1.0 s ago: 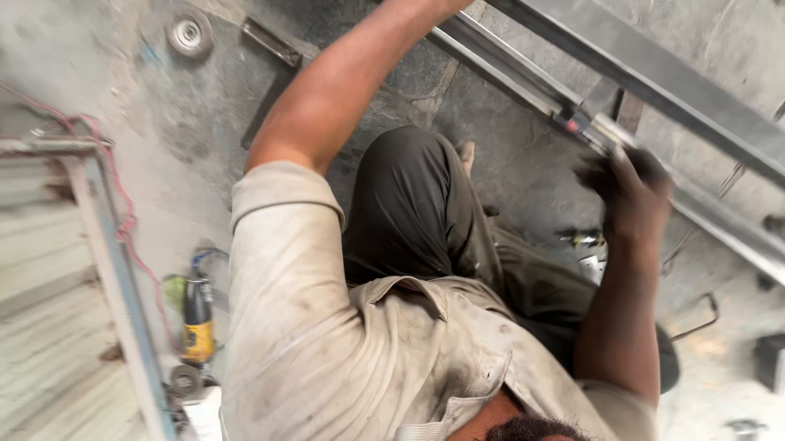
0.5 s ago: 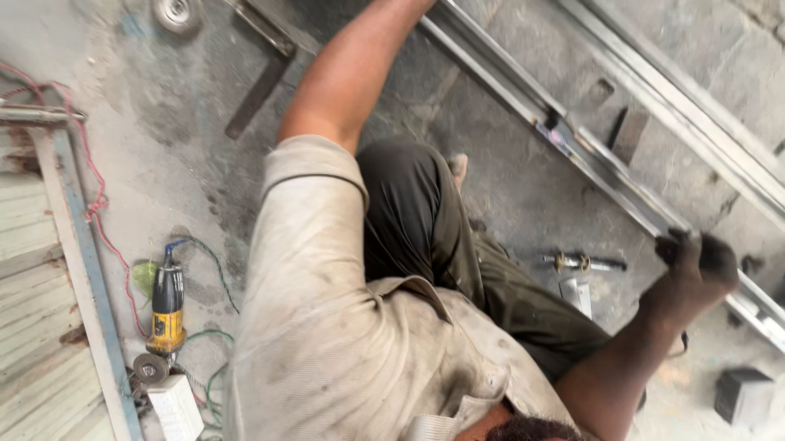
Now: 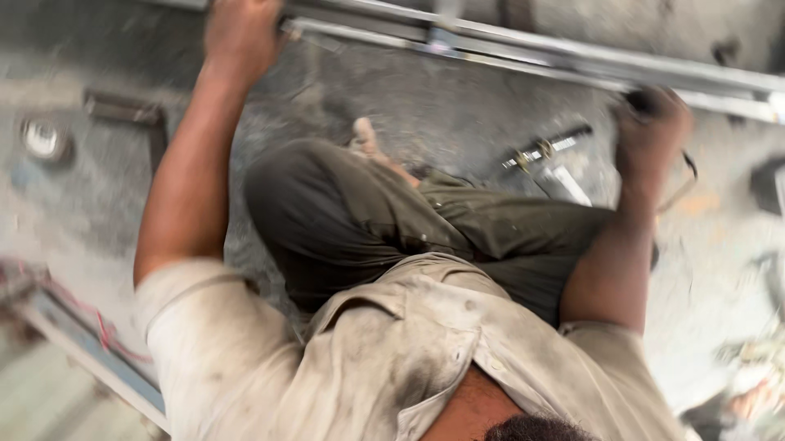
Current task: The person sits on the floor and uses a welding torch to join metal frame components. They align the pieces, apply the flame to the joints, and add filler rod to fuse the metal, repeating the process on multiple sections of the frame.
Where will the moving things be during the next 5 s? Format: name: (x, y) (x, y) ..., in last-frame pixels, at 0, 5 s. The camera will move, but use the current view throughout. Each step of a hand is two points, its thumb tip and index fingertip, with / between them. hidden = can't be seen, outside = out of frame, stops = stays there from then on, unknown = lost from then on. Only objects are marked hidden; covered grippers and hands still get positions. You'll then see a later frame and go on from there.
long steel channel with small tab: (444, 37) (580, 236)
right hand: (617, 111)/(630, 100) (487, 224)/(724, 246)

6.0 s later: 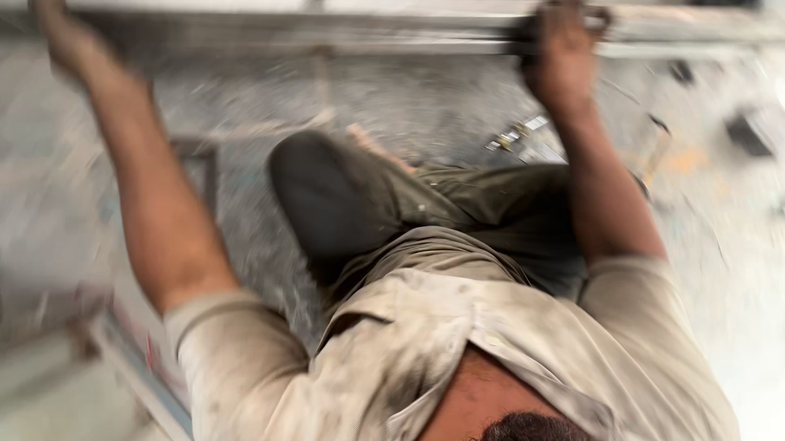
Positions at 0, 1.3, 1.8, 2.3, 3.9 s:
long steel channel with small tab: (325, 27) (362, 100) (381, 92) (380, 90) (386, 82)
long steel channel with notched end: (597, 83) (597, 83) outside outside hidden
thin filler wire: hidden (242, 141) (267, 40) hidden hidden
left hand: outside (239, 90)/(250, 106) (283, 45)/(260, 46) outside unknown
right hand: (536, 52)/(542, 13) (523, 79)/(518, 58) (525, 85)/(530, 57) (540, 57)/(551, 25) (572, 34)/(591, 36)

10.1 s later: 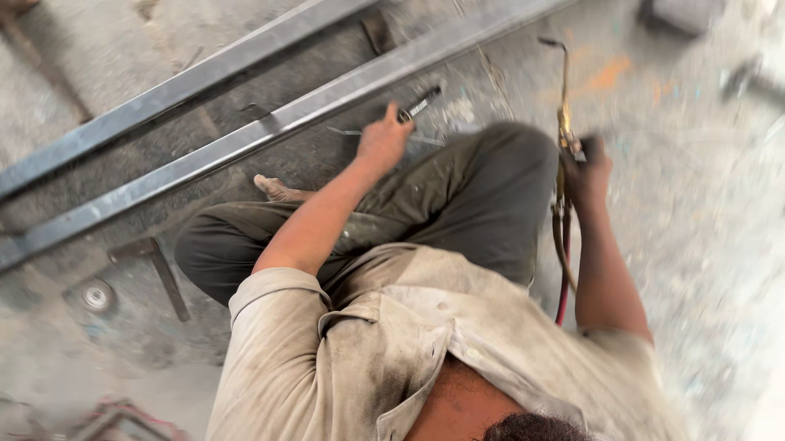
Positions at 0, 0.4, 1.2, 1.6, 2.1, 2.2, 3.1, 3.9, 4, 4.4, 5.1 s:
brass welding torch: (565, 132) (551, 86) (397, 118) (393, 115) (521, 96) (525, 99) (512, 68) (504, 70) (505, 67) (489, 69) (318, 78)
metal spark lighter: (417, 107) (401, 111) (348, 92) (343, 96) (402, 142) (382, 135) stops
small flat metal plate: (460, 126) (460, 126) (460, 126) (460, 126) (460, 126) (460, 126) (460, 126) (450, 116) (454, 118) (358, 46) (318, 94)
thin filler wire: (348, 131) (340, 137) (338, 147) (333, 147) (417, 121) (425, 120) (442, 85) hidden hidden hidden (258, 127)
left hand: (401, 134)/(411, 126) (410, 133)/(411, 122) (379, 123)/(380, 117) (375, 120)/(376, 114) (396, 132)/(398, 123) (409, 130)/(408, 124) (452, 120)/(457, 103) (441, 108)/(444, 107) (437, 107)/(440, 105) (372, 61)/(362, 49) (336, 101)/(338, 72)
right hand: (559, 142)/(579, 142) (549, 117)/(560, 113) (411, 137)/(413, 126) (408, 135)/(409, 125) (535, 121)/(544, 115) (538, 125)/(547, 123) (517, 94)/(524, 92) (513, 94)/(521, 93) (514, 93)/(521, 92) (501, 94)/(506, 90) (347, 106)/(347, 95)

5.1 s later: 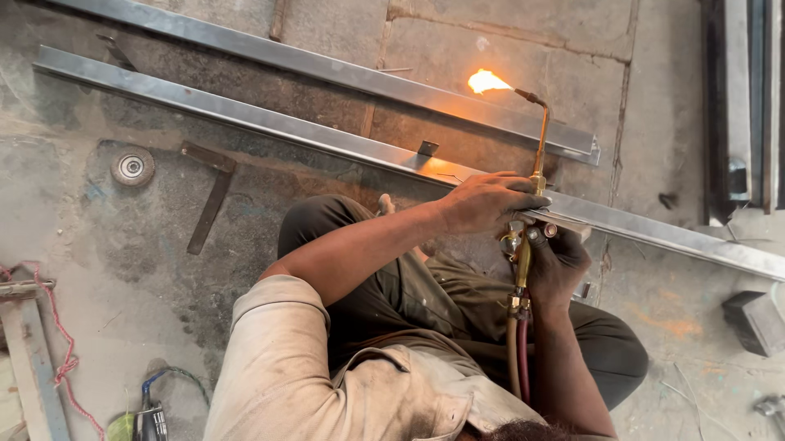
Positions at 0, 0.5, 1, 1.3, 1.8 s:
brass welding torch: (535, 196) (545, 206) (546, 212) (545, 212) (571, 214)
small flat metal plate: (558, 222) (575, 228) (573, 239) (571, 238) (563, 205)
thin filler wire: (439, 180) (461, 185) (477, 197) (469, 196) hidden
left hand: (521, 216)/(547, 202) (537, 226)/(553, 212) (537, 236)/(555, 221) (533, 238)/(553, 221) (537, 228)/(554, 210)
right hand: (533, 230)/(537, 221) (543, 239)/(547, 231) (542, 246)/(543, 241) (541, 245)/(543, 240) (561, 248)/(575, 240)

